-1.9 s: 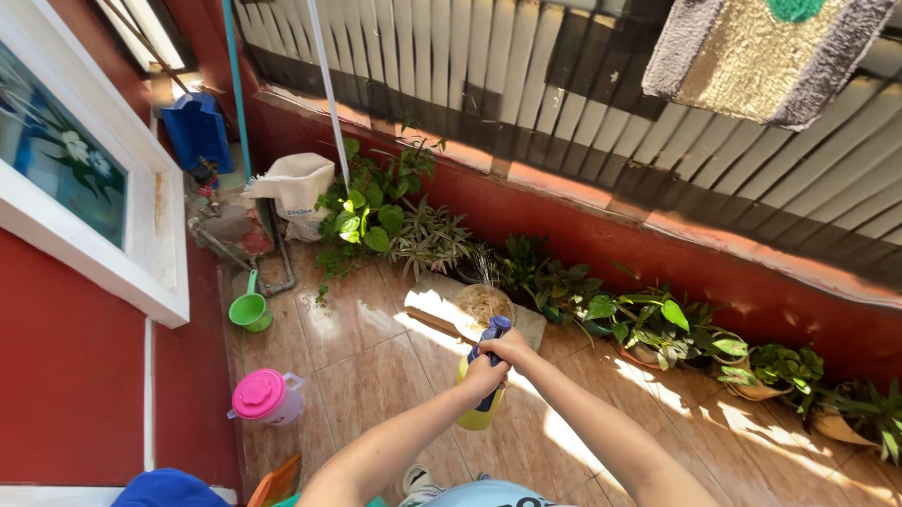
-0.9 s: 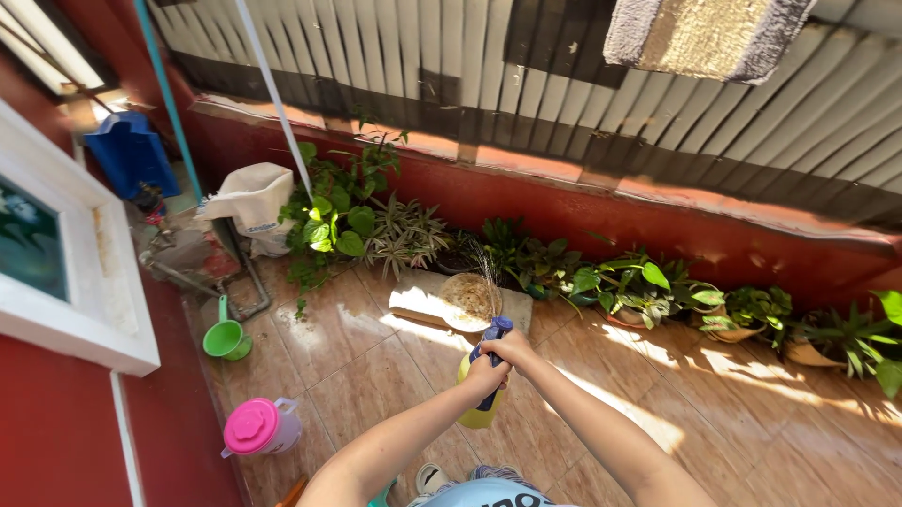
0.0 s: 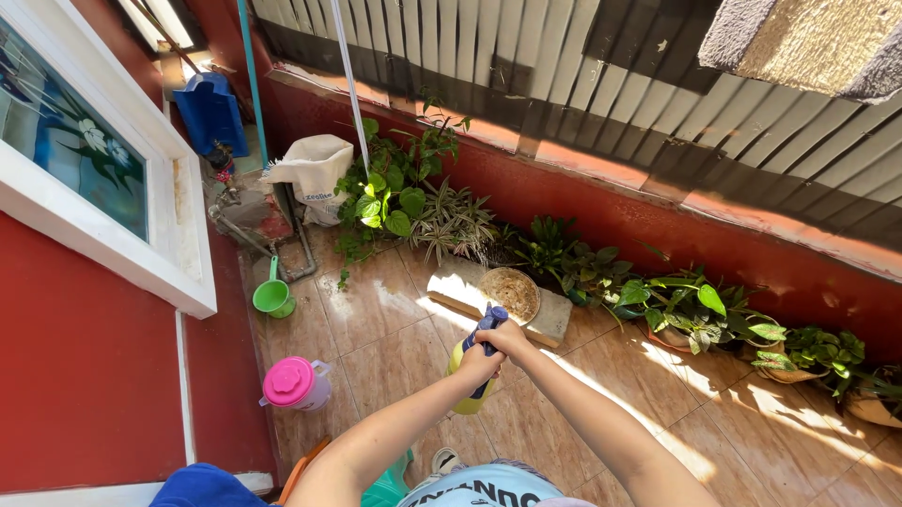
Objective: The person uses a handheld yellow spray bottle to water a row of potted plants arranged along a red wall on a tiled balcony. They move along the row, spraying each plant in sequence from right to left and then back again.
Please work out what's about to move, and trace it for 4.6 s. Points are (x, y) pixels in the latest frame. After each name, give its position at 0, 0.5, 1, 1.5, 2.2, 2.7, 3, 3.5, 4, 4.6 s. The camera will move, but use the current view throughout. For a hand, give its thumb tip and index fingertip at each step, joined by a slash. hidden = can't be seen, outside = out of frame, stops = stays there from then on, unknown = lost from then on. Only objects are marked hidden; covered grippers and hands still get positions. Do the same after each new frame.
yellow pump spray bottle with blue head: (475, 366) (502, 372) (560, 394) (648, 426) (607, 422) (550, 391) (517, 371) (493, 354) (489, 348) (486, 335)
left hand: (506, 357)/(498, 362) (532, 375)/(521, 373) (593, 402)/(582, 397) (686, 443)/(670, 436) (645, 424)/(630, 423) (583, 388)/(569, 387) (549, 369)/(536, 367) (525, 350)/(514, 353) stops
right hand: (471, 341)/(485, 331) (497, 344)/(511, 337) (562, 366)/(576, 359) (656, 401)/(667, 395) (609, 397)/(617, 381) (545, 367)/(555, 349) (513, 348)/(525, 333) (490, 331)/(503, 320) stops

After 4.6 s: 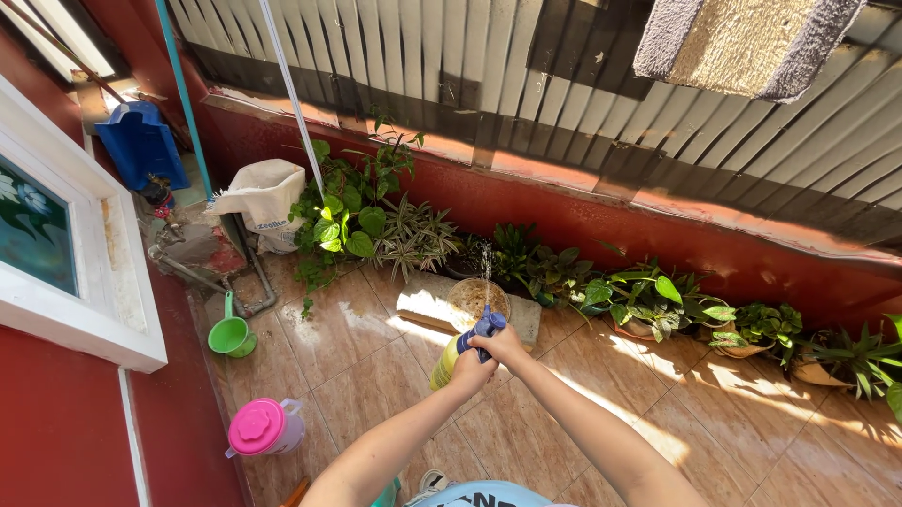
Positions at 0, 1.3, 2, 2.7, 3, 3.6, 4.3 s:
yellow pump spray bottle with blue head: (462, 355) (473, 349) (524, 388) (593, 402) (614, 398) (658, 415) (615, 419)
left hand: (499, 361)/(491, 373) (511, 355)/(498, 365) (571, 414)/(566, 412) (668, 473)/(631, 454) (667, 449)/(650, 450) (706, 470)/(689, 469) (659, 473)/(645, 472)
right hand: (464, 344)/(479, 335) (491, 316)/(497, 304) (550, 374)/(555, 379) (618, 418)/(623, 412) (642, 412)/(647, 403) (686, 429)/(689, 425) (638, 432)/(642, 429)

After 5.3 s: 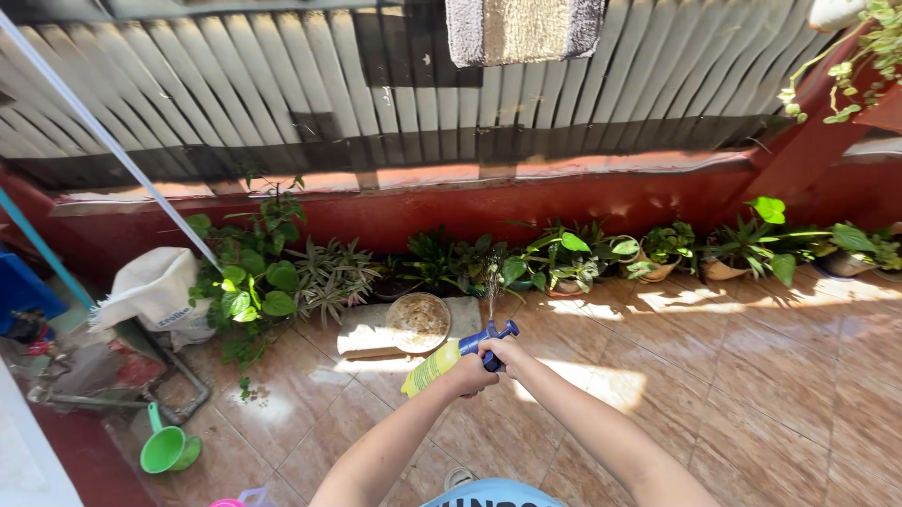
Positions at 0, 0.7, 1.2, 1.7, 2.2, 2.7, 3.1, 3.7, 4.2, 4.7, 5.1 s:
yellow pump spray bottle with blue head: (451, 356) (442, 362) (458, 356) (398, 369) (425, 361) (500, 345) (532, 338) (629, 312) (650, 307) (654, 299) (660, 268)
left hand: (495, 379)/(485, 384) (486, 385)/(475, 391) (503, 378)/(493, 384) (449, 377)/(439, 384) (474, 376)/(463, 380) (544, 375)/(533, 379) (576, 374)/(564, 376) (681, 343)/(667, 346) (709, 331)/(686, 332) (687, 326)/(670, 327) (698, 298)/(686, 300)
right hand: (477, 353)/(482, 348) (467, 361)/(475, 354) (484, 354)/(489, 348) (425, 359)/(430, 349) (452, 354)/(457, 345) (528, 349)/(535, 341) (559, 346)/(565, 341) (656, 318)/(659, 315) (679, 291)/(681, 303) (779, 250)/(774, 249) (708, 245)/(716, 255)

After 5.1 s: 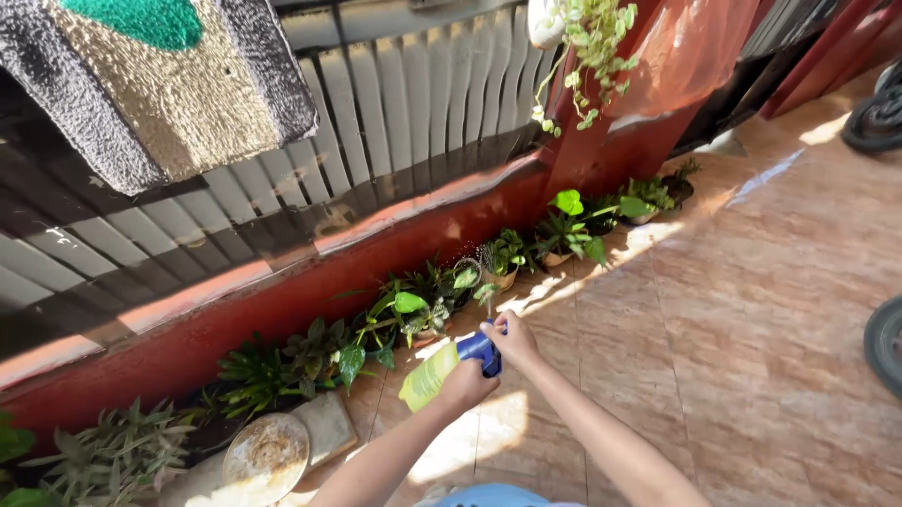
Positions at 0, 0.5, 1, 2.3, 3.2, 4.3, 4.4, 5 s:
yellow pump spray bottle with blue head: (448, 362) (462, 366) (480, 355) (589, 308) (577, 309) (640, 272) (647, 271) (664, 275)
left hand: (493, 381)/(485, 384) (507, 392)/(498, 387) (522, 385)/(513, 385) (641, 332)/(622, 331) (627, 338)/(609, 337) (694, 295)/(673, 295) (700, 294)/(678, 293) (724, 294)/(699, 294)
right hand: (482, 324)/(495, 327) (487, 365)/(502, 357) (509, 360)/(520, 354) (612, 311)/(614, 307) (601, 315)/(604, 313) (668, 276)/(667, 272) (676, 273)/(675, 269) (685, 279)/(684, 274)

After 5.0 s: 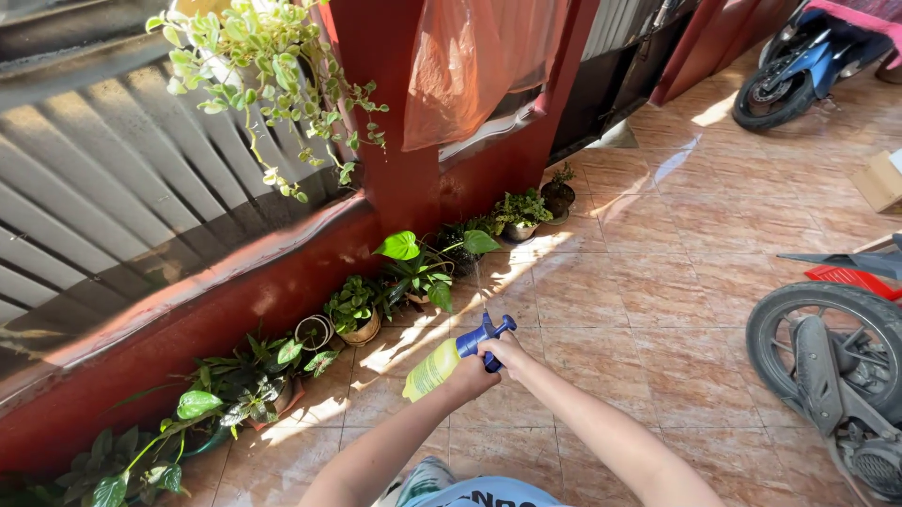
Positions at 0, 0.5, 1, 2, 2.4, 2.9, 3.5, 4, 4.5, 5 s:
yellow pump spray bottle with blue head: (451, 355) (480, 329) (508, 271) (535, 220) (561, 199) (567, 190) (559, 224) (554, 234) (562, 227) (545, 237)
left hand: (504, 379)/(488, 374) (530, 361)/(514, 355) (557, 294)/(541, 293) (580, 231)/(565, 233) (604, 202)/(590, 211) (609, 192)/(595, 198) (607, 222)/(591, 230) (606, 236)/(589, 244) (617, 227)/(597, 234) (596, 241)/(575, 245)
right hand: (479, 354)/(483, 345) (509, 334)/(512, 325) (537, 277)/(540, 269) (557, 221)/(561, 219) (585, 172)/(589, 181) (591, 169)/(593, 164) (573, 218)/(576, 222) (571, 234)/(572, 236) (579, 229)/(581, 232) (562, 237)/(566, 239)

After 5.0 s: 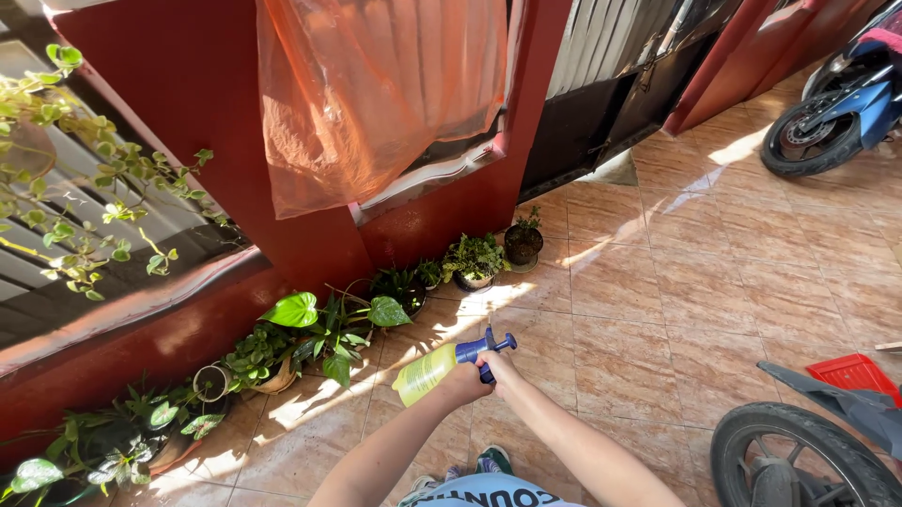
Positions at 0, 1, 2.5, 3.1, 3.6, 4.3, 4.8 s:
yellow pump spray bottle with blue head: (447, 362) (413, 385) (515, 330) (520, 327) (513, 334) (518, 338) (528, 343)
left hand: (498, 388)/(478, 382) (465, 414)/(446, 405) (572, 353)/(546, 350) (569, 343)/(551, 339) (558, 350)/(541, 344) (565, 357)/(549, 347) (586, 362)/(572, 373)
right hand: (473, 359)/(482, 357) (437, 377)/(449, 373) (536, 322)/(545, 322) (583, 261)/(584, 260) (593, 270)/(591, 277) (550, 308)/(581, 309) (555, 342)/(563, 338)

